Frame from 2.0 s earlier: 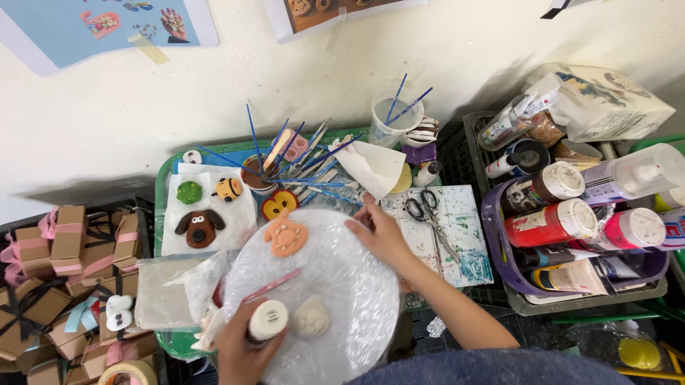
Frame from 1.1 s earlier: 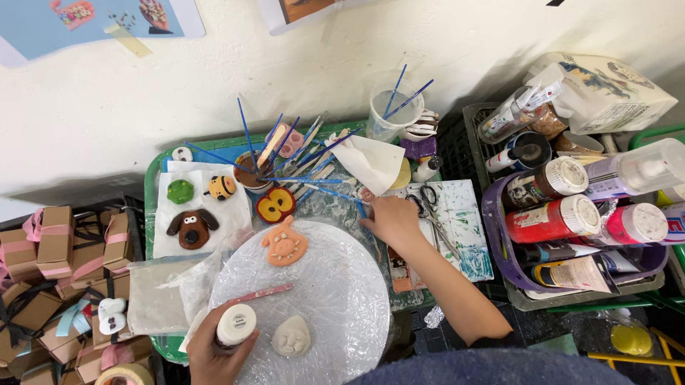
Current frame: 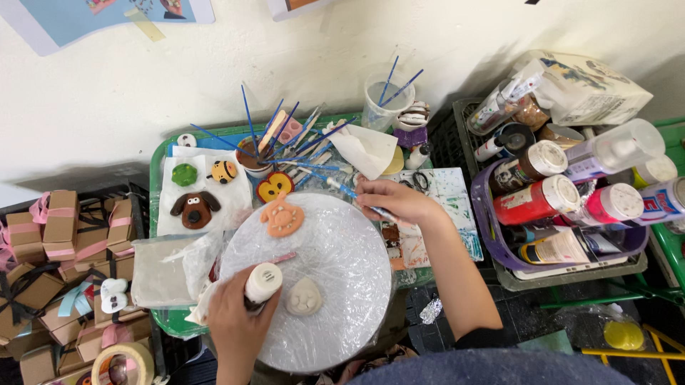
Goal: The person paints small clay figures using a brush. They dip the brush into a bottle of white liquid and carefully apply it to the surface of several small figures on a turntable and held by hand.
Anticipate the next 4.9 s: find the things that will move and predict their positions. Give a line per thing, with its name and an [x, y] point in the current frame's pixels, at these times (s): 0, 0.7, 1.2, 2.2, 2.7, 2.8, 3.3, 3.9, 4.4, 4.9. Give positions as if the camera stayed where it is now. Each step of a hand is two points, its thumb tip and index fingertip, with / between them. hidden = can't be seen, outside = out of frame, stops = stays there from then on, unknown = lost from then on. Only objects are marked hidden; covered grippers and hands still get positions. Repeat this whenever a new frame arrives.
small white paint bottle: [260, 290] [315, 338] [345, 352] [322, 337] [308, 317] [304, 317] [318, 347] [337, 351] [324, 344] [295, 321]
white bottle cap: [265, 279] [317, 326] [364, 342] [340, 323] [325, 303] [321, 303] [337, 333] [346, 332] [353, 330] [340, 274]
blue brush with white ball end: [359, 198] [495, 279] [394, 342] [387, 319] [364, 306] [357, 314] [350, 333] [366, 330] [370, 333] [357, 276]
left hand: [277, 290]/[252, 271] [335, 339]/[311, 309] [360, 368]/[352, 331] [342, 347]/[323, 316] [329, 324]/[307, 298] [325, 325]/[303, 297] [336, 362]/[322, 333] [359, 362]/[334, 335] [339, 355]/[328, 333] [310, 330]/[289, 302]
right hand: [360, 198]/[362, 208] [465, 272]/[465, 272] [362, 352]/[385, 341] [360, 322]/[375, 314] [344, 293]/[354, 299] [338, 303]/[344, 299] [329, 344]/[334, 323] [350, 325]/[350, 321] [349, 349]/[351, 314] [329, 295]/[345, 259]

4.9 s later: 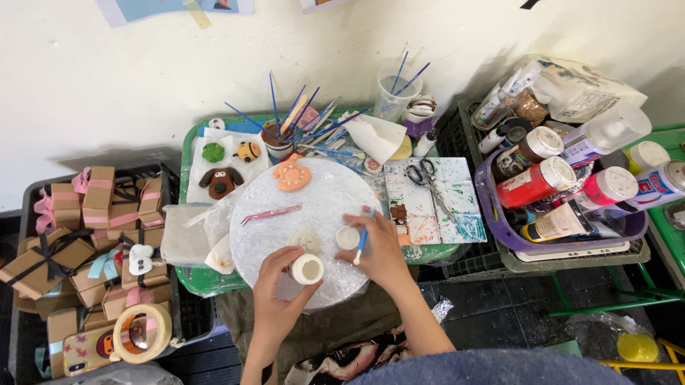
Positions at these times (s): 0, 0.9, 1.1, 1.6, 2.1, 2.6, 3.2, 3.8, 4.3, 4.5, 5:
small white paint bottle: [305, 269] [313, 270] [315, 271] [323, 273] [326, 269] [331, 270] stops
blue brush with white ball end: [364, 236] [358, 309] [347, 307] [365, 297] [395, 281] [404, 282] [444, 260] [438, 262] [434, 267] [432, 268] [440, 273]
left hand: [319, 280]/[300, 252] [317, 283]/[307, 254] [319, 284]/[310, 255] [323, 285]/[318, 256] [332, 282]/[321, 252] [340, 281]/[325, 253] [341, 280]/[326, 253] stops
right hand: [337, 256]/[353, 223] [333, 297]/[348, 293] [325, 295]/[337, 292] [340, 285]/[354, 286] [381, 272]/[385, 275] [398, 273]/[403, 276] [446, 257]/[443, 255] [437, 258]/[435, 256] [430, 268]/[431, 262] [430, 269]/[429, 264] [437, 274]/[438, 268]

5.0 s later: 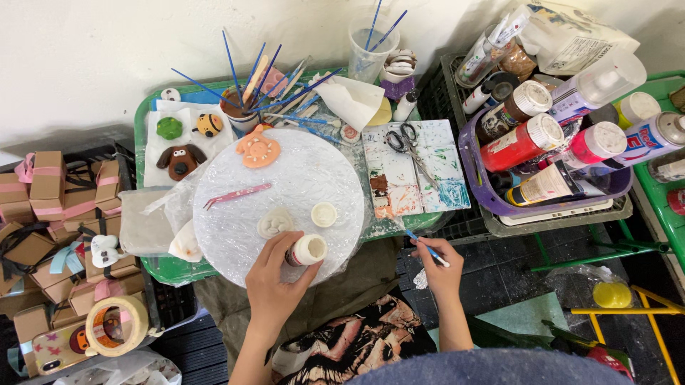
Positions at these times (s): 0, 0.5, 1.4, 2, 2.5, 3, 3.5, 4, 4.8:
blue brush with white ball end: [423, 245] [443, 221] [424, 207] [430, 210] [426, 208] [423, 209] [428, 206] stops
right hand: [420, 246]/[420, 240] [439, 215]/[440, 217] [421, 198]/[420, 204] stops

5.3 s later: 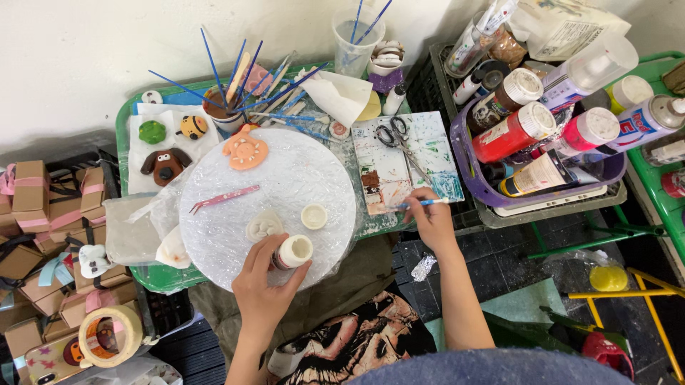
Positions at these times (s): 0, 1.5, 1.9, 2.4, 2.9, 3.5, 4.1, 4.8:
blue brush with white ball end: [417, 203] [424, 207] [414, 203] [413, 196] [419, 207] [399, 241] [405, 243] [419, 205]
right hand: [412, 197]/[409, 201] [419, 203]/[415, 203] [409, 194]/[405, 199] [409, 184]/[402, 196] [416, 201]/[414, 204] [394, 239]/[398, 235] [408, 245]/[408, 243] [415, 205]/[411, 204]

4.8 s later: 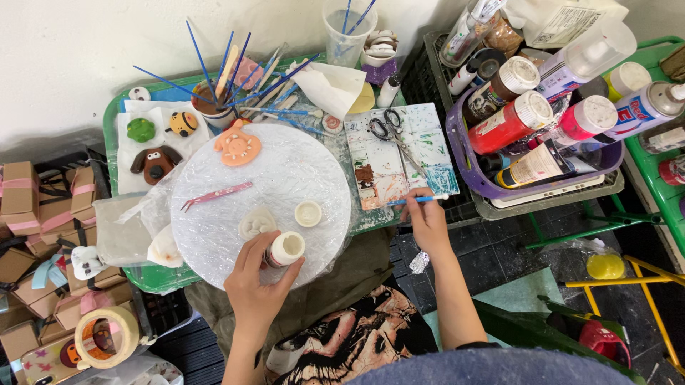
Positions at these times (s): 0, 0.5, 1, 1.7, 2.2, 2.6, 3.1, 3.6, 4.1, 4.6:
blue brush with white ball end: [415, 200] [410, 196] [409, 193] [408, 192] [412, 197] [397, 199] [395, 203] [401, 184] [412, 187] [404, 227]
right hand: [411, 199]/[407, 198] [407, 195]/[404, 195] [406, 192]/[404, 193] [404, 193]/[401, 194] [407, 195]/[404, 194] [392, 199]/[391, 196] [389, 204]/[384, 201] [401, 181]/[392, 187] [409, 185]/[404, 187] [396, 226]/[396, 218]

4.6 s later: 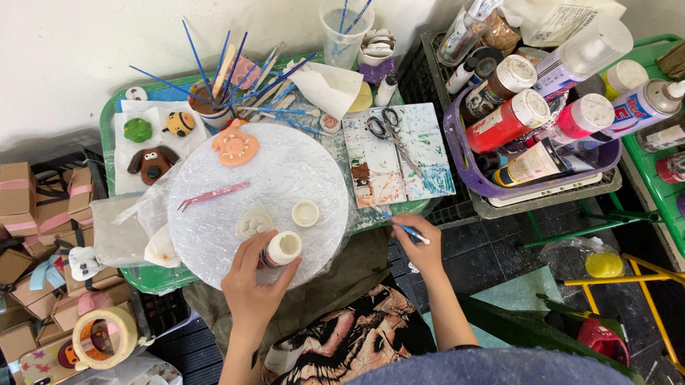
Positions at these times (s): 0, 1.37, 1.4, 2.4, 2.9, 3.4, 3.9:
blue brush with white ball end: [404, 227] [429, 207] [430, 204] [406, 188] [400, 188] [400, 189] [405, 231]
right hand: [396, 226]/[395, 218] [429, 207]/[426, 202] [430, 205]/[427, 201] [403, 185]/[398, 187] [400, 186]/[397, 187] [401, 188]/[396, 188] [399, 231]/[397, 223]

